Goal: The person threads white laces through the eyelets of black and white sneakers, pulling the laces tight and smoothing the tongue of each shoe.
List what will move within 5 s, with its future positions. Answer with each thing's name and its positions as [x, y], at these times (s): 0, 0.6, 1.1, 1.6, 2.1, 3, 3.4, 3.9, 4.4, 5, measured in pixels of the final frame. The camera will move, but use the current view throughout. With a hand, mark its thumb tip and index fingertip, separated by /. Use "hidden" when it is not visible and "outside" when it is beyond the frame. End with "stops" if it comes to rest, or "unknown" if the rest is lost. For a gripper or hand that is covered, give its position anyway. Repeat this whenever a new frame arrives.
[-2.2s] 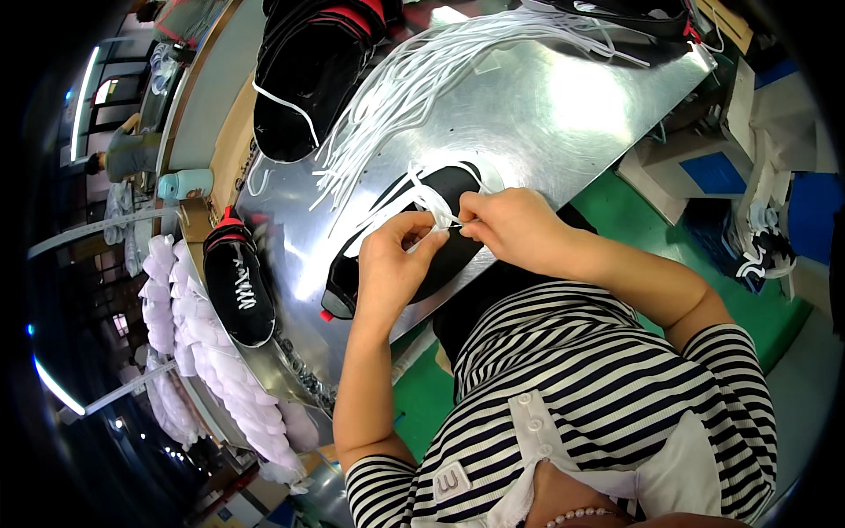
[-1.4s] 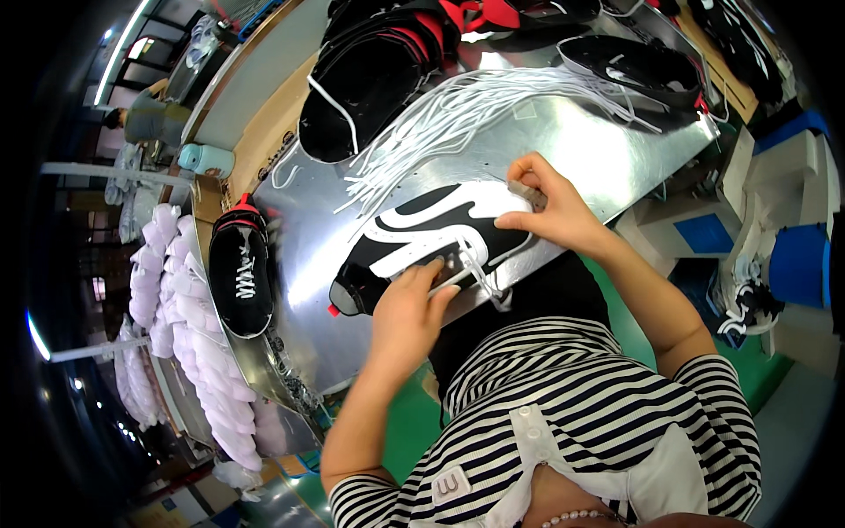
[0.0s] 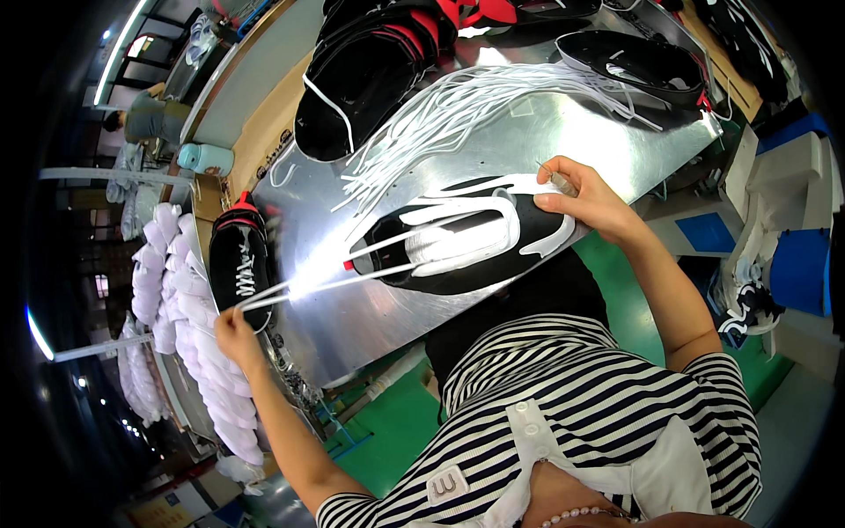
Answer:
black and white sneaker upper: [462, 238] [469, 218] [451, 226] [458, 239] stops
white shoelace: [357, 264] [504, 232] [496, 234] [491, 246] [496, 247] [493, 254] [427, 238] [485, 235] [477, 237] [472, 242]
small lacing awl: [561, 182] [577, 170] [515, 198] [500, 214] [492, 217] hidden hidden [519, 239] [504, 260] hidden
left hand: [235, 310]/[235, 312] [451, 238]/[450, 233] [439, 247]/[428, 240] [462, 219]/[469, 227] [466, 223]/[467, 234] [469, 236]/[464, 235] [304, 317]/[292, 299] [471, 268]/[466, 264] [467, 264]/[435, 242] [478, 274]/[472, 266]
right hand: [537, 201]/[541, 185] [549, 175]/[558, 159] [489, 205]/[487, 203] [479, 221]/[486, 202] [495, 223]/[500, 212] [475, 194]/[474, 186] [476, 184]/[482, 173] [516, 241]/[512, 227] [506, 264]/[510, 255] [484, 262]/[491, 254]

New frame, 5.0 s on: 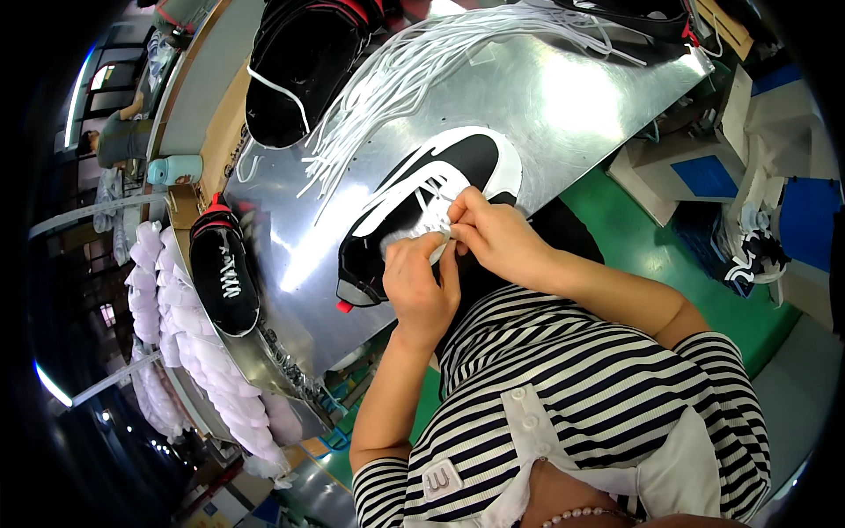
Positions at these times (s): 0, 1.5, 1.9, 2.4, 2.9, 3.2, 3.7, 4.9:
black and white sneaker upper: [425, 214] [432, 229] [433, 239] [440, 231] [435, 222] [439, 209] [430, 201] [430, 191]
white shoelace: [437, 211] [455, 225] [461, 235] [461, 238] [458, 223] [454, 206] [459, 188] [460, 182]
small lacing awl: hidden [445, 86] [440, 190] [444, 220] [490, 187] [478, 164] [513, 208] [489, 156]
left hand: [448, 245]/[438, 238] [456, 272]/[428, 254] [432, 225]/[399, 218] [435, 232]/[402, 223] [424, 226]/[394, 210] [400, 234]/[379, 209] [451, 226]/[437, 207] [452, 216]/[444, 200]
right hand: [454, 231]/[461, 221] [424, 130]/[408, 115] [426, 208]/[426, 202] [458, 224]/[462, 211] [476, 206]/[476, 187] [470, 175]/[472, 156] [501, 226]/[503, 213] [469, 169]/[469, 155]

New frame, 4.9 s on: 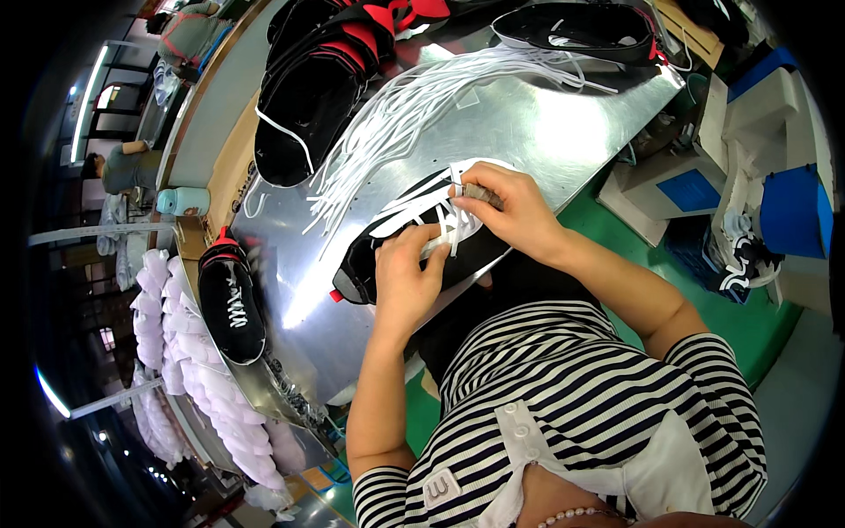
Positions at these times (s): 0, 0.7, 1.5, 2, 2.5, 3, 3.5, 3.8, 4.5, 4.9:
black and white sneaker upper: [425, 227] [432, 229] [438, 230] [443, 242] [427, 248] [436, 250] stops
white shoelace: [452, 218] [452, 211] [452, 211] [455, 225] [466, 274] [464, 251] [465, 261] [465, 257] [465, 263] [456, 258]
small lacing awl: [477, 193] [499, 247] [480, 240] [488, 249] [470, 222] [445, 187] [508, 243] [457, 213] [471, 218] [480, 221]
left hand: [446, 249]/[439, 235] [458, 245]/[439, 239] [449, 248]/[440, 234] [456, 260]/[447, 250] [454, 279]/[453, 271] [466, 277]/[461, 274] [436, 253]/[402, 222] [442, 240]/[416, 224] [453, 252]/[427, 225] [437, 254]/[416, 227]
right hand: [459, 205]/[459, 192] [491, 252]/[497, 239] [481, 248]/[490, 238] [491, 256]/[497, 235] [471, 259]/[457, 245] [436, 184]/[428, 178] [482, 254]/[475, 241] [445, 226]/[437, 216] [453, 240]/[452, 224] [471, 233]/[471, 215]

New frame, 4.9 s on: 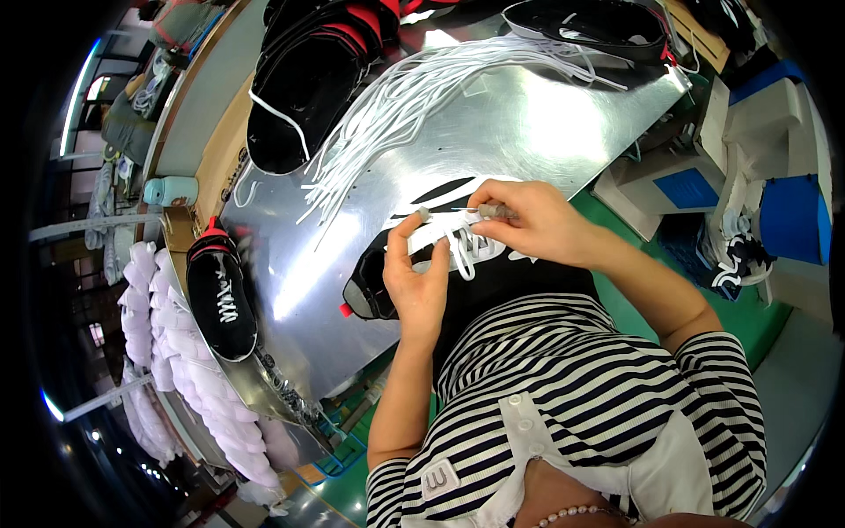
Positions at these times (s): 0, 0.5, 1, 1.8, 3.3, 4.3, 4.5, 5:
black and white sneaker upper: [446, 244] [453, 244] [458, 244] [455, 240] [446, 227] [459, 232] [468, 236] [459, 240]
white shoelace: [466, 248] [460, 249] [463, 244] [461, 243] [459, 220] [477, 228] [480, 238] [472, 238]
small lacing awl: [492, 211] [488, 221] [483, 230] hidden [491, 231] [529, 237] [507, 219] [509, 230]
left hand: [444, 243]/[422, 214] [450, 247]/[432, 216] [454, 247]/[435, 214] [449, 237]/[435, 206] [455, 254]/[441, 244] [466, 270]/[458, 250] [468, 285]/[454, 284] [467, 277]/[457, 249]
right hand: [482, 223]/[483, 205] [474, 242]/[455, 234] [472, 237]/[457, 229] [472, 237]/[454, 228] [472, 244]/[476, 224] [505, 254]/[503, 235] [504, 232]/[491, 220] [508, 248]/[494, 242]

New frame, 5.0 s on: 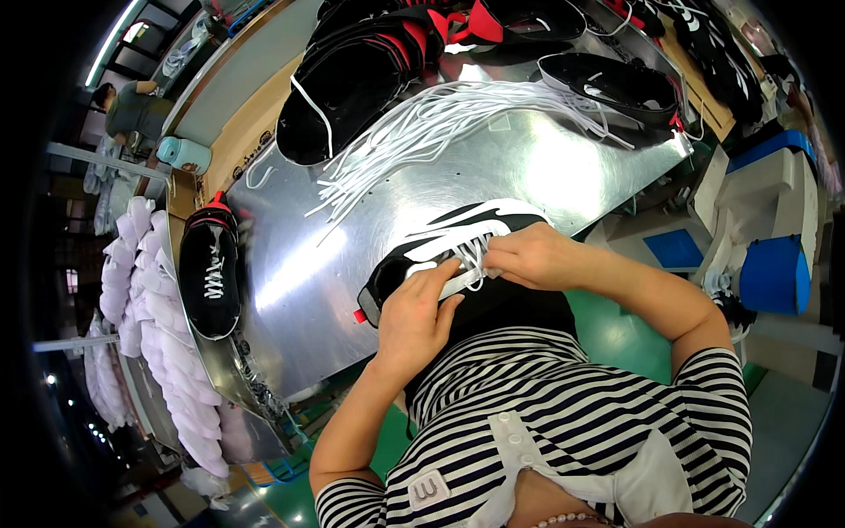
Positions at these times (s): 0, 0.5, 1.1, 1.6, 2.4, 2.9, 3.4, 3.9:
small lacing awl: [505, 259] [505, 269] [479, 234] [500, 245] [503, 212] [484, 237] [496, 274] [506, 277]
left hand: [461, 297]/[457, 269] [443, 278]/[457, 276] [446, 286]/[461, 274] [453, 297]/[470, 283] [441, 282]/[432, 254] [443, 253]/[435, 235] [451, 251]/[438, 231] [457, 247]/[440, 228]
right hand: [502, 276]/[491, 267] [515, 278]/[504, 263] [474, 244]/[468, 233] [497, 256]/[491, 244] [485, 227]/[484, 218] [469, 249]/[469, 237] [499, 281]/[492, 274] [513, 283]/[503, 274]

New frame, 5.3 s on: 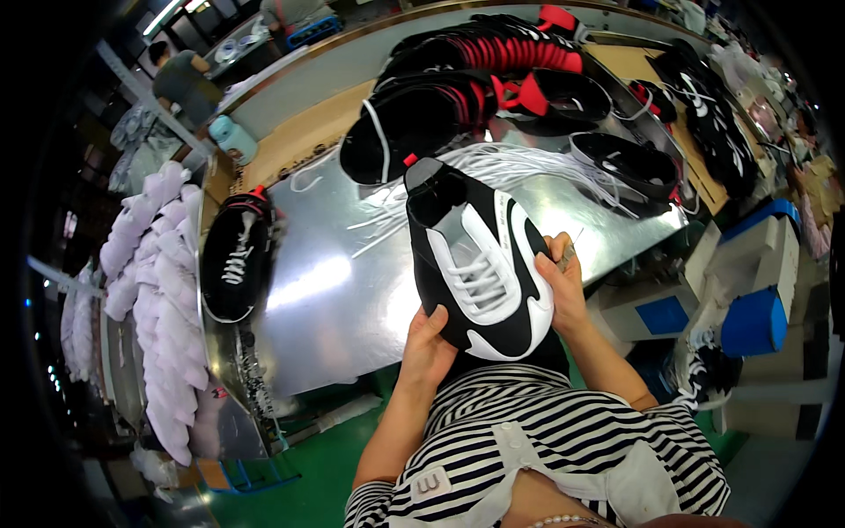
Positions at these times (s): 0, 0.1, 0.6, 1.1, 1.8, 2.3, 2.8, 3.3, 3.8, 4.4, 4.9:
black and white sneaker upper: [478, 264] [461, 268] [228, 265] [241, 236] stops
white shoelace: [479, 282] [471, 296] [225, 267] [245, 242] stops
small lacing awl: [566, 256] [550, 257] [482, 264] [505, 262] [524, 258] [386, 231] [381, 169] [521, 248] [466, 256] [467, 269] [483, 285]
black and white sneaker upper: hidden hidden hidden hidden [379, 298] [377, 294] [376, 293] [389, 295] [397, 287] [410, 291] [413, 297]
white shoelace: hidden hidden hidden hidden hidden [372, 244] [436, 287] [537, 353] [458, 310] [464, 315] [459, 306]
left hand: [438, 306]/[443, 278] [427, 307]/[431, 278] [245, 267]/[243, 253] [351, 162]/[338, 157] [476, 308]/[472, 279] [397, 317]/[393, 303] [370, 322]/[357, 305] [384, 307]/[370, 287] [412, 260]/[437, 273] [439, 274]/[453, 270] [435, 283]/[448, 279]
right hand: [536, 259]/[554, 259] [520, 263]/[538, 262] [468, 270]/[476, 272] [490, 266]/[499, 268] [512, 253]/[515, 256] [386, 239]/[378, 230] [369, 185]/[364, 170] [511, 261]/[507, 254] [448, 257]/[444, 260] [448, 276]/[448, 285] [467, 284]/[465, 277]

